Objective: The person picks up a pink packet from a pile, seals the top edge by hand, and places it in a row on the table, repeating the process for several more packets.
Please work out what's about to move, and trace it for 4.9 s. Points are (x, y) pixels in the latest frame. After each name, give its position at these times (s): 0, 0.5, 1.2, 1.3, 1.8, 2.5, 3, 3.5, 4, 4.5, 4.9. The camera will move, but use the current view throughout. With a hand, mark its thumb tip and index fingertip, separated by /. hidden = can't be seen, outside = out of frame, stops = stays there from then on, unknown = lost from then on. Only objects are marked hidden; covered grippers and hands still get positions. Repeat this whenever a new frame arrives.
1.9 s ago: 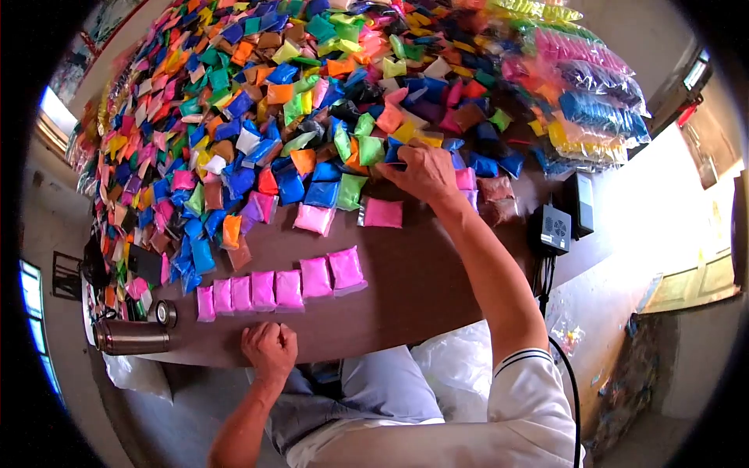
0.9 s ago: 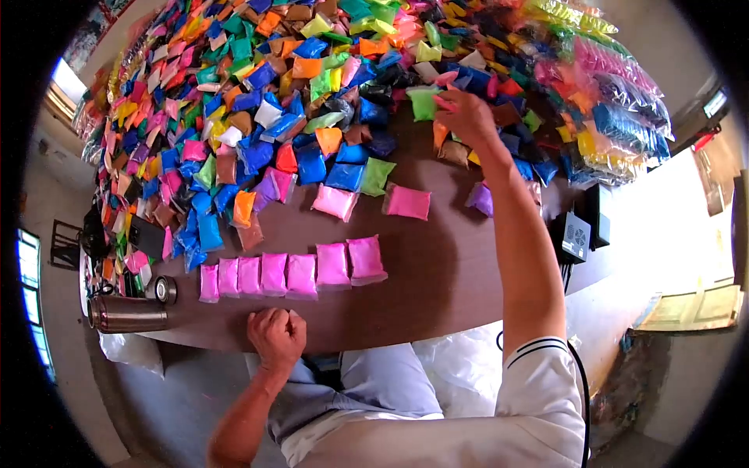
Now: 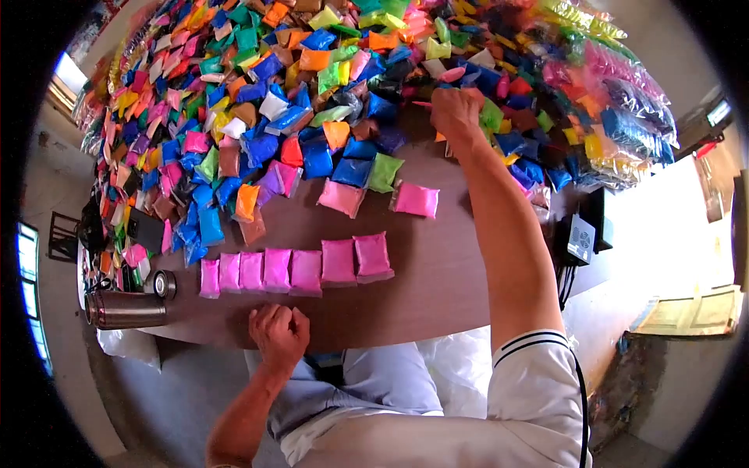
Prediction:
bright pink packet: (444, 100) (449, 86) (439, 215) (453, 213) (402, 304) (311, 346) (306, 340) (302, 326) (300, 324) (308, 329) (306, 328)
thin pink plastic tool: (423, 104) (494, 90) (468, 202) (486, 210) (447, 304) (322, 322) (338, 327) (349, 312) (334, 330) (341, 326) (334, 324)
left hand: (295, 311)/(290, 327) (294, 313)/(289, 327) (293, 313)/(288, 328) (292, 314)/(288, 328) (299, 321)/(289, 333) (290, 333)/(291, 334) (278, 326)/(286, 329) (279, 331)/(288, 339) (282, 331)/(287, 337) (288, 336)/(288, 341) (291, 342)/(290, 346)
right hand: (437, 107)/(445, 107) (467, 86)/(466, 91) (438, 201)/(438, 199) (458, 200)/(458, 203) (415, 294)/(408, 292) (300, 341)/(299, 328) (306, 339)/(307, 327) (318, 318)/(313, 318) (302, 335)/(307, 333) (314, 333)/(316, 333) (303, 334)/(308, 338)

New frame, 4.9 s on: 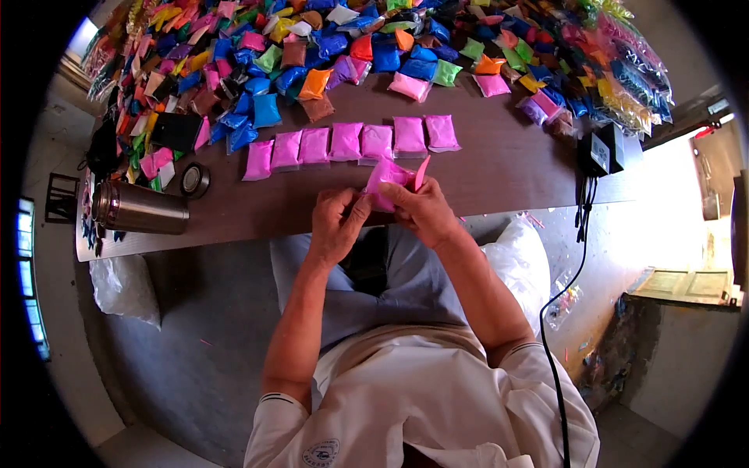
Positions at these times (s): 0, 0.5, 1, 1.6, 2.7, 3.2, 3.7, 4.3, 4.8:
bright pink packet: (387, 184) (386, 184) (387, 187) (381, 186) (383, 185) (389, 183) (479, 134) (470, 133) (470, 133)
thin pink plastic tool: (421, 173) (421, 173) (419, 175) (424, 172) (424, 169) (425, 174) (508, 124) (516, 102) (538, 92)
rose pink packet: (491, 85) (491, 85) (491, 85) (491, 85) (491, 85) (491, 85) (491, 85) (491, 85) (509, 83)
right hand: (386, 187)/(389, 195) (389, 177)/(392, 195) (385, 181)/(388, 194) (395, 178)/(399, 196) (391, 176)/(392, 190) (386, 192)/(385, 194) (485, 129)/(486, 138) (502, 102)/(510, 107) (525, 81)/(517, 89)

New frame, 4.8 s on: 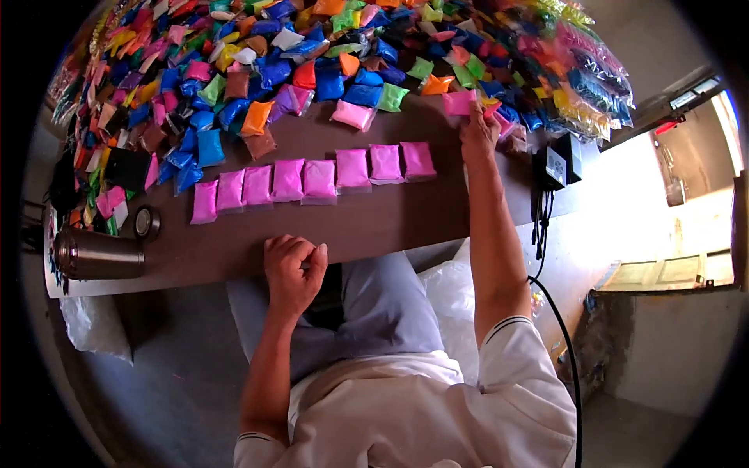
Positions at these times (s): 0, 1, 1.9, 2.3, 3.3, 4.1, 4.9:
thin pink plastic tool: (489, 111) (438, 146) (320, 168) (293, 192) (228, 260) (223, 238) (205, 221)
rose pink packet: (459, 103) (444, 107) stops
left hand: (324, 246)/(310, 264) (320, 247)/(312, 261) (319, 252)/(309, 264) (317, 258)/(310, 258) (324, 278)/(321, 270) (217, 267)/(216, 279) (195, 236)/(194, 242)
right hand: (476, 101)/(467, 109) (418, 138)/(428, 129) (307, 176)/(316, 162) (257, 189)/(253, 171) (219, 254)/(226, 248) (212, 243)/(224, 237) (199, 228)/(212, 227)

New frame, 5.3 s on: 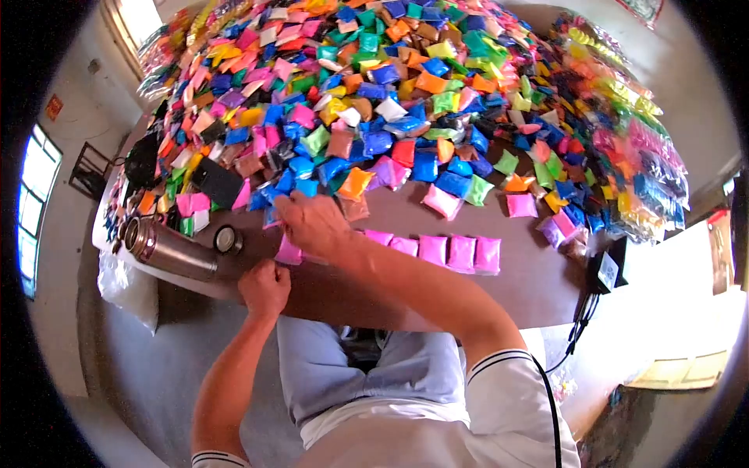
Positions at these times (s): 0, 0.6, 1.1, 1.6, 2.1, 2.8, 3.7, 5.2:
bright pink packet: hidden hidden hidden (477, 143) (477, 143) hidden (475, 146) (382, 273)
thin pink plastic tool: hidden hidden hidden hidden hidden (495, 124) hidden (415, 255)
red packet: (404, 152) (428, 150) (491, 178) stops
left hand: (277, 268)/(273, 274) (274, 269)/(270, 278) (273, 271)/(268, 281) (273, 271)/(268, 280) (273, 270)/(268, 280) (273, 270)/(268, 280) (274, 269)/(269, 280) (278, 275)/(276, 289)
right hand: (284, 226)/(286, 214) (439, 140)/(431, 124) (511, 111)/(510, 109) (421, 140)/(414, 127) (509, 121)/(507, 110) (490, 138)/(483, 129) (485, 142)/(480, 132) (384, 269)/(386, 256)

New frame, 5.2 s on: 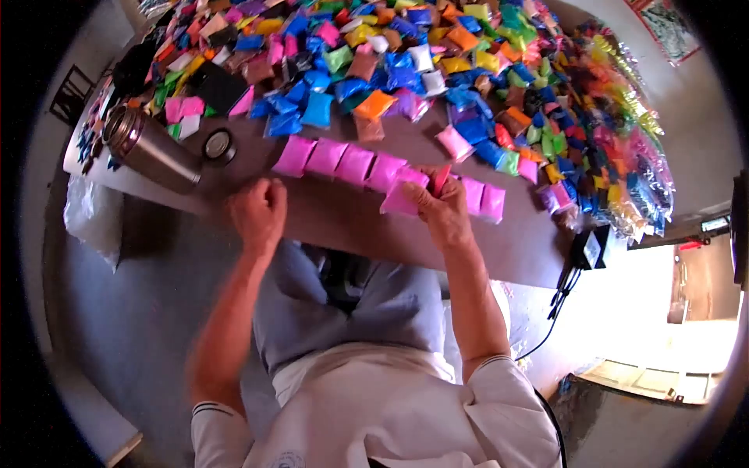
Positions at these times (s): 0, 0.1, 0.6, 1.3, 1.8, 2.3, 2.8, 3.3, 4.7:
bright pink packet: (404, 193) (384, 217) (369, 285) (388, 298) (389, 296) (393, 295) (396, 297) (399, 299) (403, 302)
thin pink plastic tool: (441, 179) (419, 203) (405, 273) (419, 292) (424, 292) (425, 288) (427, 290) (423, 289) (429, 290)
left hand: (275, 187)/(269, 204) (298, 203)/(292, 220) (348, 273)/(365, 289) (392, 314)/(394, 321) (393, 314)/(397, 321) (396, 310)/(397, 321) (397, 313)/(396, 328) stops
right hand: (408, 188)/(408, 177) (384, 211)/(386, 199) (368, 284)/(366, 270) (393, 293)/(394, 302) (406, 294)/(400, 300) (408, 287)/(403, 297) (410, 289)/(401, 297) (399, 296)/(396, 301) (409, 294)/(404, 296)

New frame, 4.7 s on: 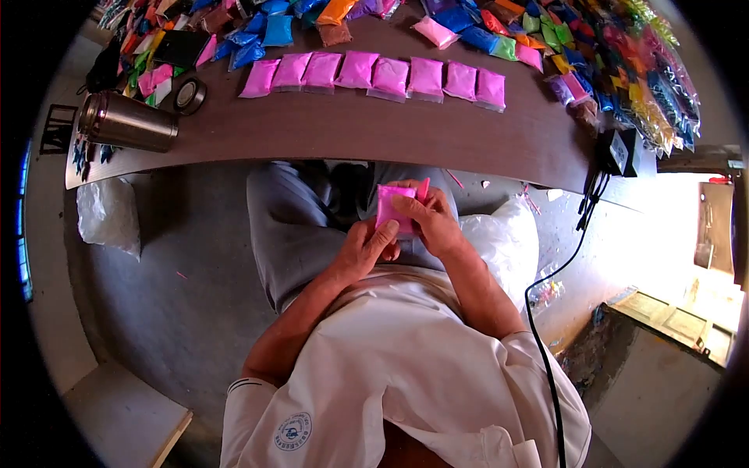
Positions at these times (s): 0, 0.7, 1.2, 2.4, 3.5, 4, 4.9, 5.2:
thin pink plastic tool: (423, 190) (430, 199) (430, 193) (430, 196) (428, 205) (432, 205) (434, 200) (430, 206)
left hand: (394, 224)/(395, 244) (398, 224)/(399, 244) (389, 223)/(393, 250) (378, 220)/(392, 236) (394, 225)/(400, 240) (386, 222)/(389, 242) (374, 214)/(389, 245) (384, 217)/(394, 240)
right hand: (399, 196)/(394, 200) (406, 199)/(404, 216) (414, 202)/(386, 188) (401, 204)/(395, 205) (394, 213)/(392, 222) (404, 216)/(396, 214) (420, 197)/(379, 197) (403, 223)/(389, 211)

